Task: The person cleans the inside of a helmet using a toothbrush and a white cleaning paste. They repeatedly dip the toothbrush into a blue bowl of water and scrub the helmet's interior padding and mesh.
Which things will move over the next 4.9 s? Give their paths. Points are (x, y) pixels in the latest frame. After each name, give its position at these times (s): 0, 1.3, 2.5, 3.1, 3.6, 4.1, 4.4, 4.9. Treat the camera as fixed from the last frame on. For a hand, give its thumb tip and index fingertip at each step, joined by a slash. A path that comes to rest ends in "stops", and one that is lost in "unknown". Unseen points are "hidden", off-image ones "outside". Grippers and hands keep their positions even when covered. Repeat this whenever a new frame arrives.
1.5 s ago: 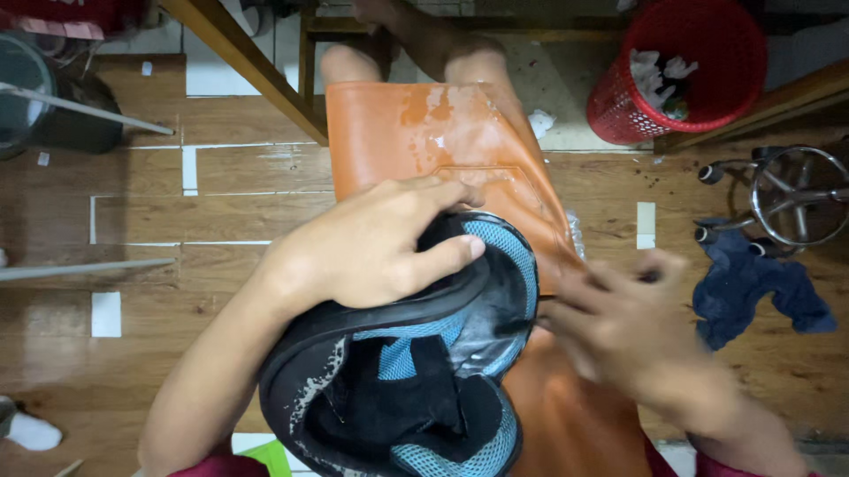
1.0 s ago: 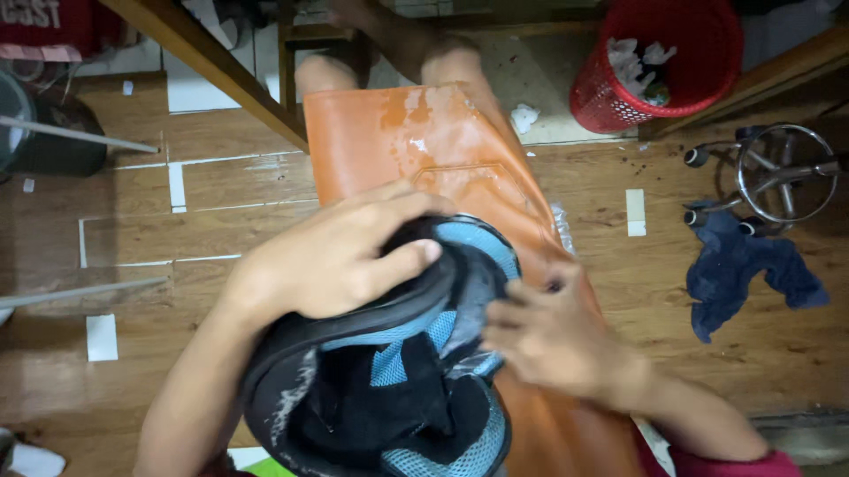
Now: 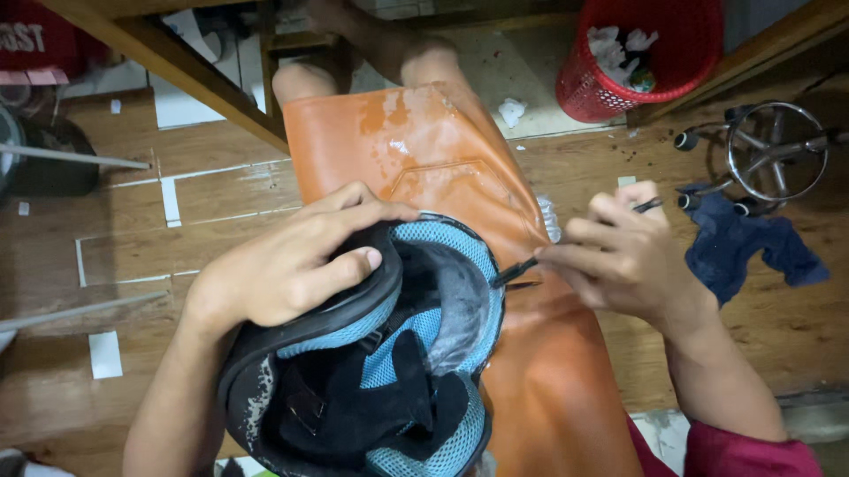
black toothbrush: (576, 242) (518, 264) (510, 184) (541, 250) (556, 261) (546, 276) (552, 277) (481, 318)
left hand: (380, 254)/(418, 216) (391, 229)/(427, 186) (389, 219)/(425, 192) (382, 218)/(425, 188) (386, 219)/(429, 185) (386, 230)/(427, 198) (393, 229)/(426, 203) (407, 233)/(434, 186)
right hand: (548, 271)/(533, 271) (503, 291)/(516, 257) (487, 207)/(481, 205) (531, 266)/(525, 269) (521, 291)/(529, 277) (540, 289)/(542, 294) (529, 301)/(538, 311) (484, 339)/(483, 341)

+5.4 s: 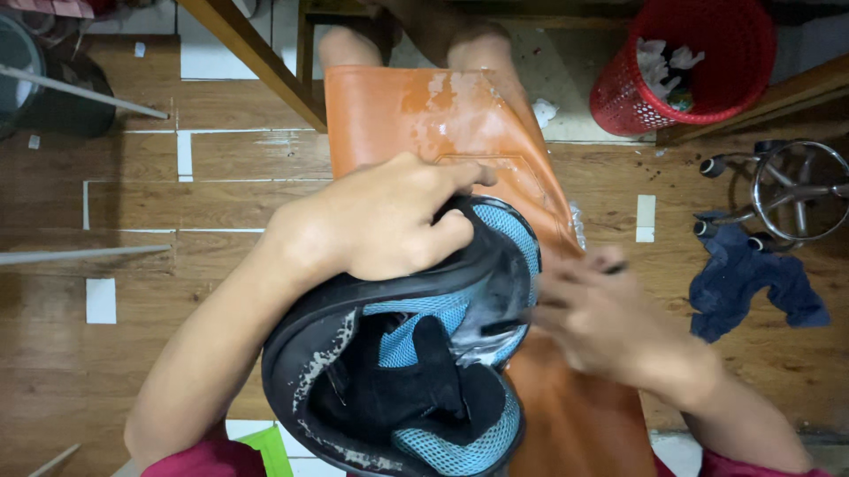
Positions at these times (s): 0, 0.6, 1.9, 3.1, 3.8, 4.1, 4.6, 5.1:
black helmet with blue mesh padding: (401, 341) (412, 349) (414, 359) (407, 344) (398, 307) (402, 305) (399, 310) (402, 295)
black toothbrush: (553, 299) (543, 298) (525, 312) (591, 257) (558, 290) (546, 289) (587, 227) (554, 270)
left hand: (467, 217)/(491, 179) (489, 222)/(508, 197) (482, 357)/(540, 276) (496, 291)/(525, 188) (413, 268)/(402, 164) (434, 263)/(417, 175) (439, 282)/(434, 181) (463, 228)/(468, 179)
right hand: (571, 286)/(561, 284) (546, 325)/(534, 319) (528, 326)/(526, 304) (606, 236)/(641, 235) (587, 255)/(618, 251) (578, 252)/(606, 244) (593, 217)/(621, 207) (563, 235)/(585, 212)

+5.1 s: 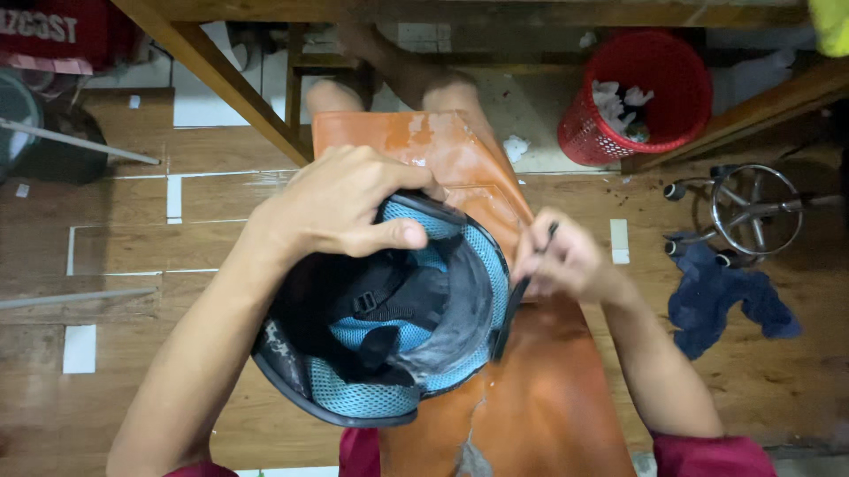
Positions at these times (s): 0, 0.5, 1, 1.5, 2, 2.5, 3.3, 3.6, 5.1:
black toothbrush: (523, 288) (556, 230) (539, 208) (533, 270) (524, 246) (505, 234) (479, 196) (489, 214) (530, 261)
left hand: (432, 244)/(438, 207) (426, 243)/(435, 200) (438, 234)/(435, 206) (418, 169)/(438, 191) (428, 175)/(440, 189) (429, 176)/(436, 194) (423, 172)/(442, 181) (422, 171)/(444, 178) (377, 226)/(356, 204)
right hand: (527, 256)/(545, 235) (567, 198)/(585, 189) (536, 185)/(556, 178) (526, 234)/(544, 226) (524, 211)/(534, 191) (493, 210)/(496, 189) (468, 167)/(472, 143) (481, 189)/(484, 168) (540, 239)/(564, 231)

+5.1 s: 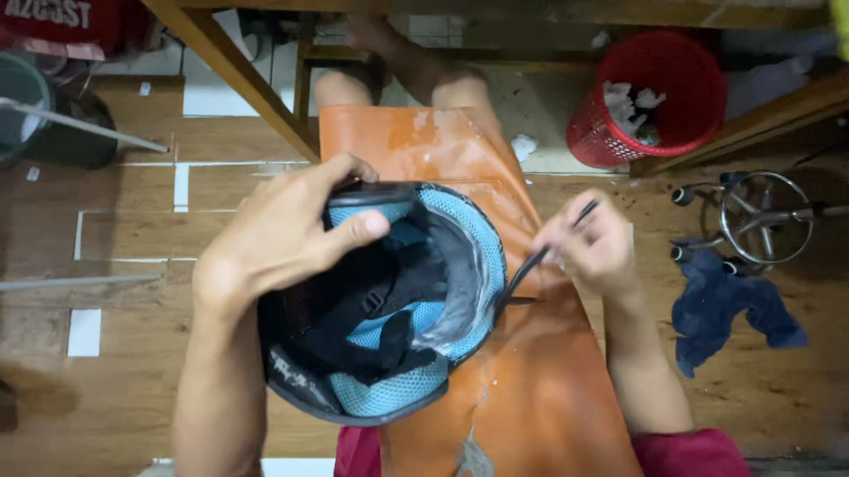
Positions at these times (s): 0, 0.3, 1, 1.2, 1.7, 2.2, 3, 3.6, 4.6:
black helmet with blue mesh padding: (381, 302) (387, 299) (388, 293) (391, 295) (389, 306) (386, 302) (385, 296) (384, 294) (341, 307)
black toothbrush: (540, 254) (541, 270) (568, 239) (522, 290) (543, 288) (565, 285) (535, 263) (520, 271) outside
left hand: (387, 214)/(366, 192) (401, 227)/(379, 192) (401, 200)/(380, 184) (402, 199)/(378, 186) (397, 216)/(376, 195) (391, 214)/(375, 195) (395, 229)/(381, 185) (408, 202)/(395, 174) (320, 221)/(343, 187)
right hand: (551, 233)/(575, 225) (552, 248)/(573, 244) (570, 229)/(588, 227) (534, 261)/(552, 255) (555, 266)/(577, 267) (560, 282)/(585, 281) (542, 239)/(560, 231) (525, 233)/(540, 222) outside

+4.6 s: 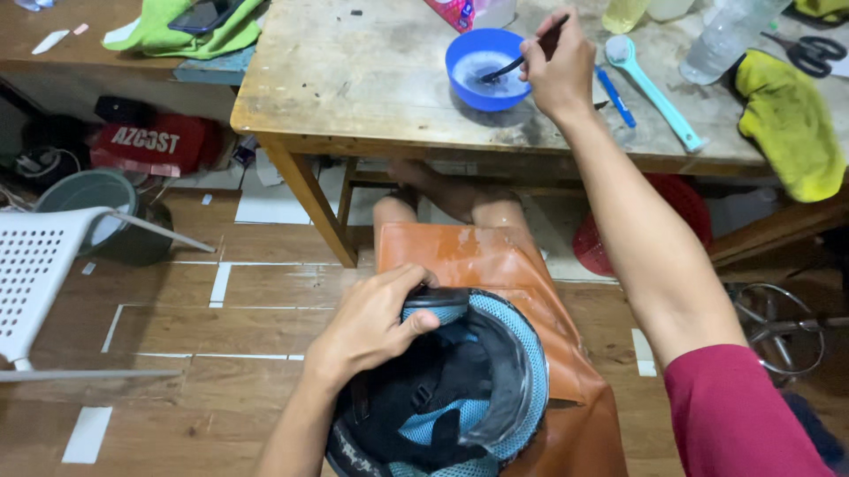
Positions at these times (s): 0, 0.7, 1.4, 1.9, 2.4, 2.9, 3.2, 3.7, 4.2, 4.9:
black helmet with blue mesh padding: (435, 391) (440, 379) (449, 375) (444, 381) (447, 382) (449, 390) (452, 389) (454, 387) (455, 388) (462, 385)
black toothbrush: (525, 56) (589, 305) (505, 318) (531, 331) (506, 327) (527, 321) (522, 347) (580, 336) (547, 359) (578, 383)
left hand: (436, 317)/(428, 293) (468, 275)/(443, 283) (486, 262)/(463, 273) (489, 273)/(463, 280) (492, 276)/(463, 278) (499, 286)/(468, 281) (502, 283)/(470, 279) (503, 288)/(470, 283) (510, 287)/(475, 281) (515, 295)/(474, 277)
right hand: (532, 37)/(545, 29) (592, 293)/(629, 297) (508, 313)/(515, 319) (516, 325)/(531, 337) (506, 313)/(507, 326) (533, 311)/(541, 314) (528, 333)/(538, 336) (574, 332)/(595, 339) (560, 342)/(573, 344) (572, 373)/(589, 376)

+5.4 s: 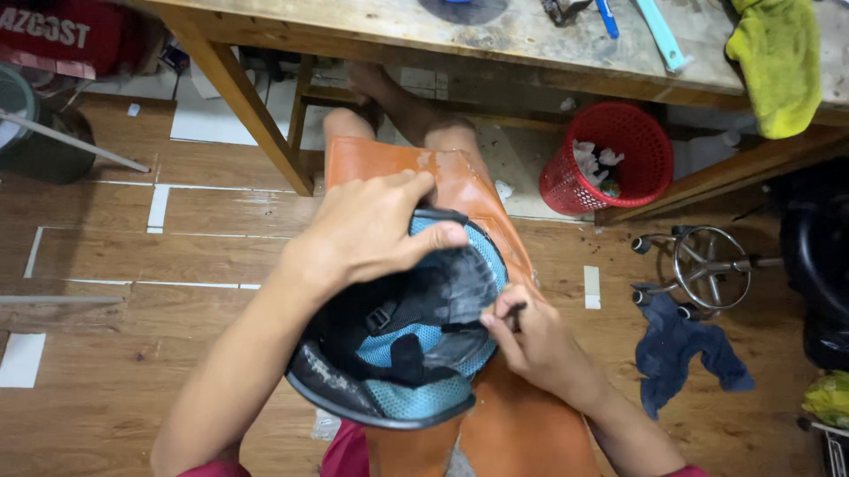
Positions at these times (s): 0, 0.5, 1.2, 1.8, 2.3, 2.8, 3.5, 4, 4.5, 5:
black helmet with blue mesh padding: (397, 319) (395, 329) (388, 335) (391, 337) (388, 335) (390, 336) (399, 337) (396, 335) stops
black toothbrush: (484, 321) (515, 350) (492, 367) (460, 365) (507, 362) (506, 341) (502, 316) (492, 308) (492, 311) (576, 302)
left hand: (467, 231)/(418, 209) (463, 288)/(411, 230) (473, 333)/(429, 237) (475, 332)/(434, 235) (471, 333)/(431, 233) (477, 330)/(432, 235) (493, 335)/(451, 230) (488, 333)/(451, 229) (485, 329)/(449, 228) (469, 274)/(420, 227)
right hand: (493, 319)/(506, 316) (508, 357)/(521, 360) (482, 373)/(497, 381) (456, 374)/(465, 381) (504, 368)/(519, 376) (502, 349)/(514, 351) (469, 333)/(458, 357) (456, 332)/(440, 344) (456, 348)/(436, 344) (590, 273)/(601, 292)

